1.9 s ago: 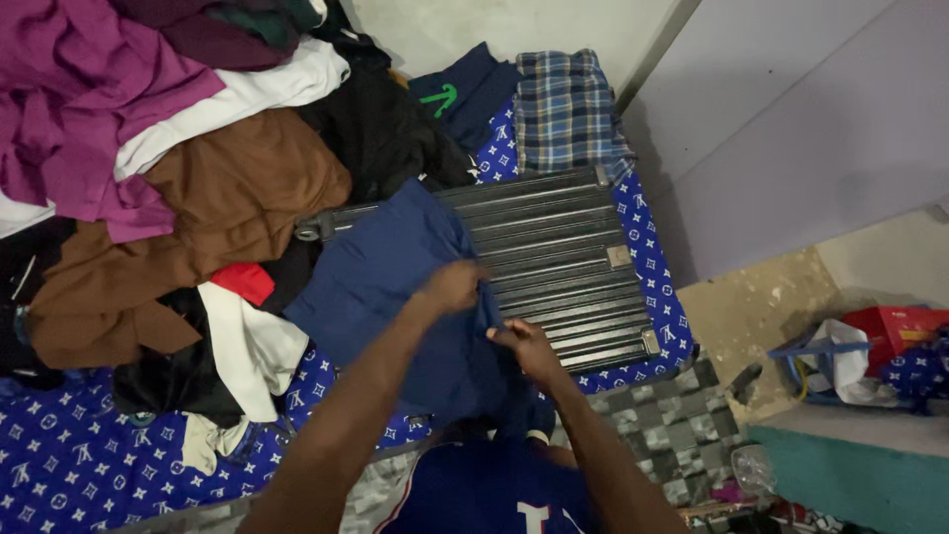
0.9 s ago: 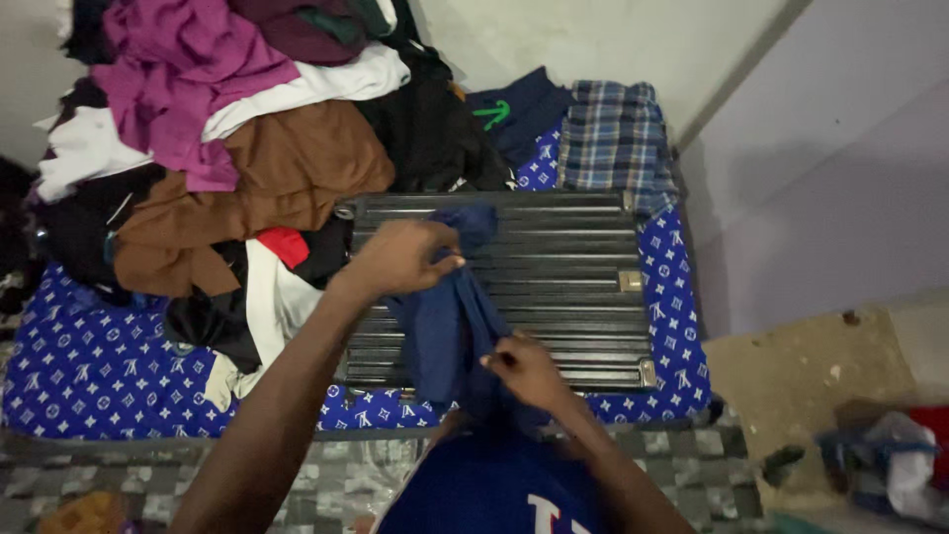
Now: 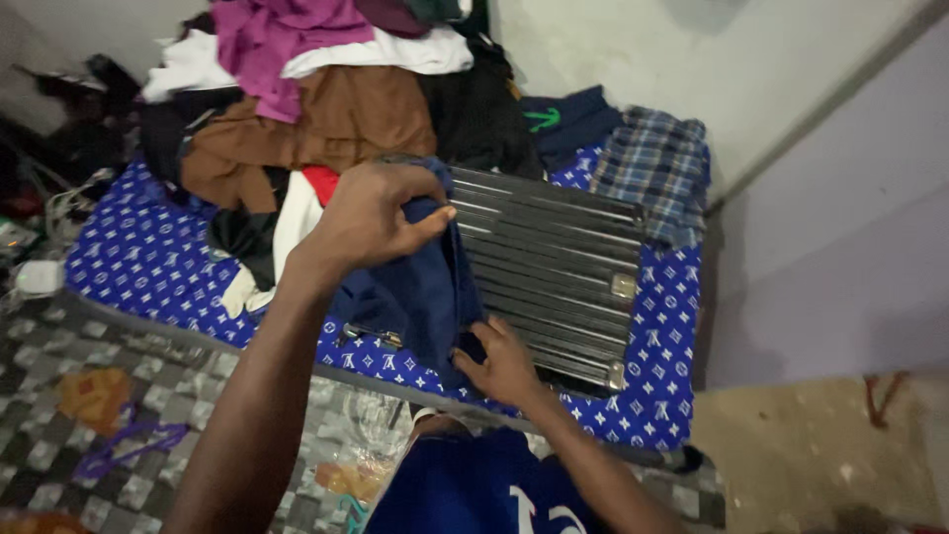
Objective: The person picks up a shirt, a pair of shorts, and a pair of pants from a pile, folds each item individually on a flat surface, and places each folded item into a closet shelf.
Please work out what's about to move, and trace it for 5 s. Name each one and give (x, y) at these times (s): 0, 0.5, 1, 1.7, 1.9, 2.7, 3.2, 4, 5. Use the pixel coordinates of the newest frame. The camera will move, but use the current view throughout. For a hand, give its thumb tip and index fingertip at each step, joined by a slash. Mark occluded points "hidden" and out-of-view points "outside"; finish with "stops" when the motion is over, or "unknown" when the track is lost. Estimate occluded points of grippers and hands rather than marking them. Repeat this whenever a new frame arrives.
navy blue shorts: (423, 289) (392, 292) (341, 272) (475, 275) (491, 264) (466, 229) (403, 222) (400, 231) (464, 254)
left hand: (445, 218)/(434, 200) (403, 205)/(387, 189) (274, 172)/(259, 161) (354, 293)/(345, 277) (351, 253)/(342, 259) (330, 125)/(334, 107) (293, 140)/(302, 124) (274, 170)/(286, 155) (342, 281)/(351, 271)
right hand: (457, 354)/(469, 330) (446, 355)/(450, 339) (466, 318)/(474, 316) (683, 230)/(685, 234) (735, 254)/(731, 269) (648, 270)/(651, 255) (548, 299)/(547, 276) (580, 291)/(580, 281) (648, 362)/(654, 366)

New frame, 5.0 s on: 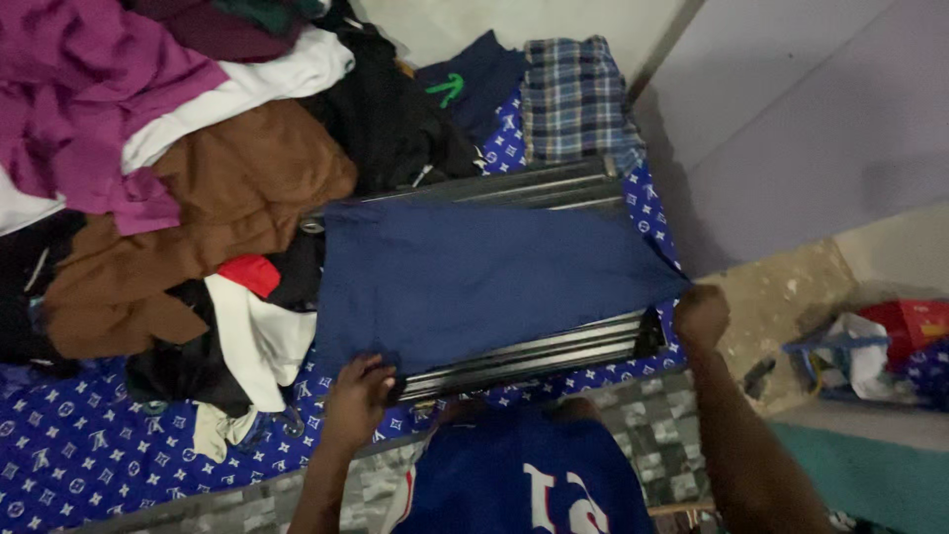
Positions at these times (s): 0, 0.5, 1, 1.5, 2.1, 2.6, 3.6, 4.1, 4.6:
navy blue shorts: (482, 277) (505, 269) (496, 264) (490, 259) (514, 265) (571, 262) (499, 190) (467, 127) (486, 220)
left hand: (389, 377)/(391, 362) (415, 339)/(406, 324) (534, 321)/(520, 304) (525, 310)/(511, 299) (538, 218)/(528, 191) (545, 197)/(533, 199) (370, 117)/(395, 123) (315, 32)/(335, 36) (414, 295)/(399, 268)
right hand: (684, 288)/(689, 287) (737, 282)/(728, 274) (674, 273)/(662, 274) (660, 262)/(644, 260) (632, 269)/(625, 287) (729, 232)/(727, 255) (610, 134)/outside (525, 5)/outside (565, 247)/(555, 238)

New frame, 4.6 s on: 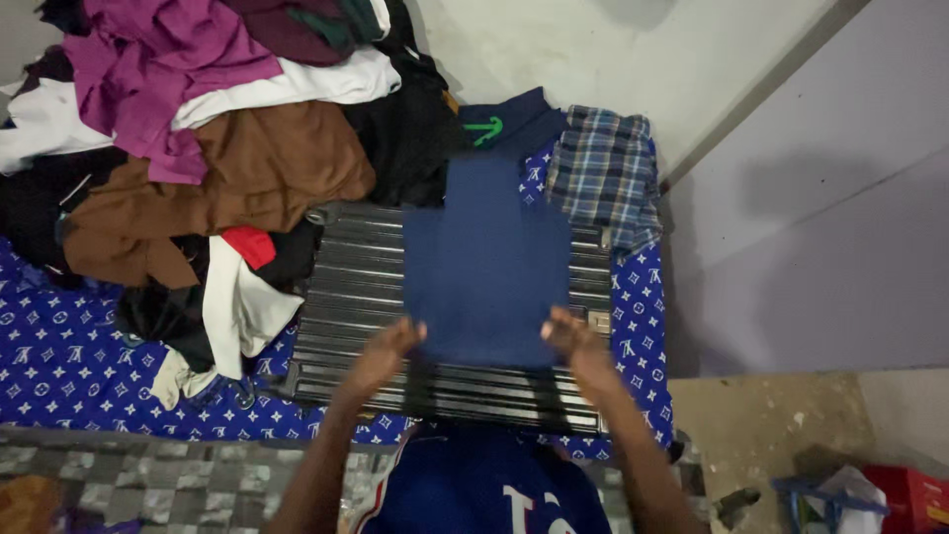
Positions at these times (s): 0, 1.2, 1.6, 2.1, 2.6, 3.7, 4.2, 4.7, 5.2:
navy blue shorts: (486, 274) (482, 356) (492, 357) (497, 371) (512, 410) (481, 339) (491, 323) stops
left hand: (397, 327)/(390, 297) (427, 479)/(432, 470) (449, 498)/(453, 486) (476, 521)/(462, 472) outside/(465, 521) (441, 348)/(432, 316) (446, 326)/(449, 301) (418, 340)/(396, 317) (486, 349)/(454, 321)
right hand: (555, 324)/(550, 311) (536, 468)/(535, 464) (550, 473)/(553, 459) (564, 502)/(554, 456) outside/(579, 519) (448, 345)/(453, 316) (517, 313)/(526, 291) (515, 318)/(539, 290) (528, 372)/(532, 336)

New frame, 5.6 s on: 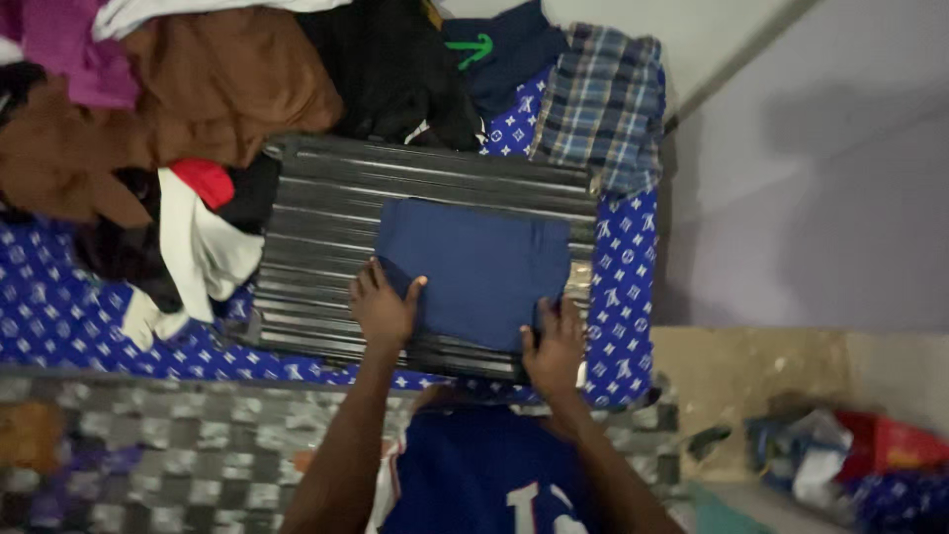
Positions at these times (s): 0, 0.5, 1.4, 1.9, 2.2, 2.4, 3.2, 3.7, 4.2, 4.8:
navy blue shorts: (472, 274) (479, 311) outside outside outside outside outside outside outside outside
left hand: (424, 281)/(370, 258) (420, 307)/(426, 296) (790, 470)/(792, 480) outside outside outside outside outside outside outside
right hand: (522, 327)/(547, 298) (532, 357)/(534, 343) outside outside outside outside outside outside outside outside

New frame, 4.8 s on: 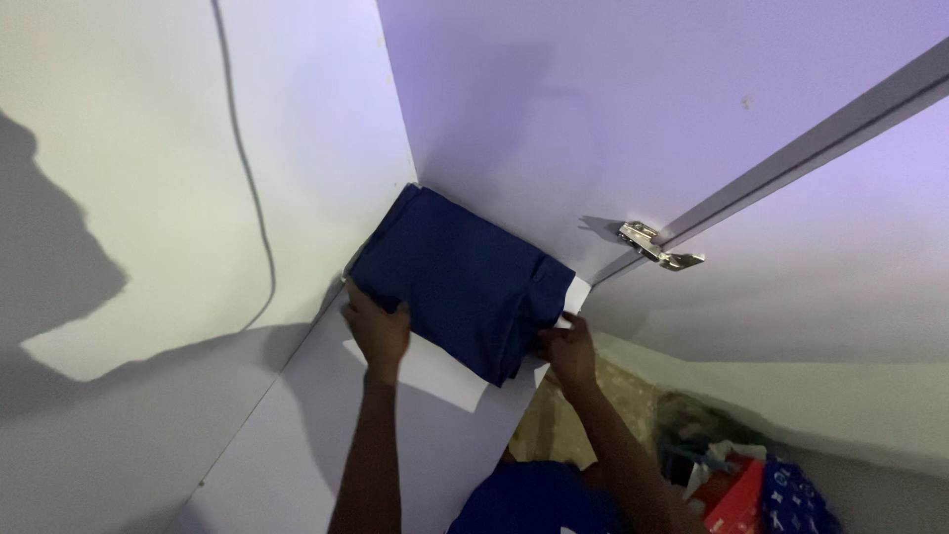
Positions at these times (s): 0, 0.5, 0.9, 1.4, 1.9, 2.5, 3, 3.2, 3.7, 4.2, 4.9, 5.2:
left hand: (411, 298)/(365, 270) (462, 274)/(439, 236) (456, 268)/(435, 234) (445, 295)/(423, 263) (406, 329)/(397, 313) outside outside outside unknown
right hand: (540, 326)/(560, 307) (502, 327)/(525, 280) (459, 348)/(479, 301) (467, 380)/(468, 333) (480, 393)/(497, 343) (544, 413)/(517, 401) outside outside outside unknown

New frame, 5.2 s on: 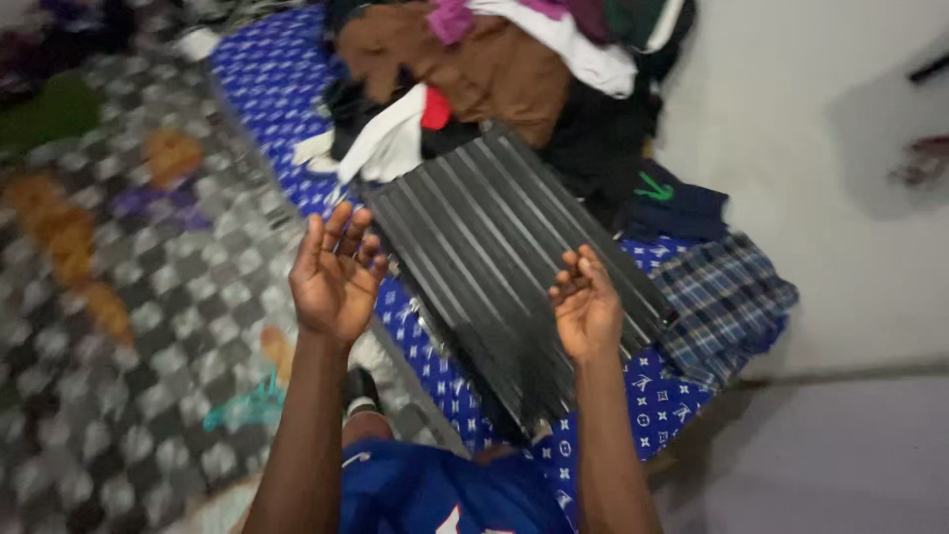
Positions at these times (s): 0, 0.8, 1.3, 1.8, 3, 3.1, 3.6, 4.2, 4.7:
brown garment: (457, 67) (457, 67) (459, 96) (450, 120) (486, 282) (494, 301) (496, 333) (491, 314) (482, 318)
left hand: (310, 226)/(344, 213) (417, 76)/(429, 84) (461, 40)/(458, 43) (420, 80)/(425, 68) (392, 130)/(398, 129) (416, 154)/(424, 152) (395, 238)/(399, 240) (394, 192)/(400, 183) (406, 171)/(404, 169)
right hand: (589, 265)/(585, 251) (477, 194)/(512, 190) (467, 224)/(503, 207) (462, 219)/(502, 204) (587, 305)/(600, 307) (618, 336)/(626, 340) (656, 374)/(662, 378) (462, 262)/(462, 258) (451, 265)/(456, 261)

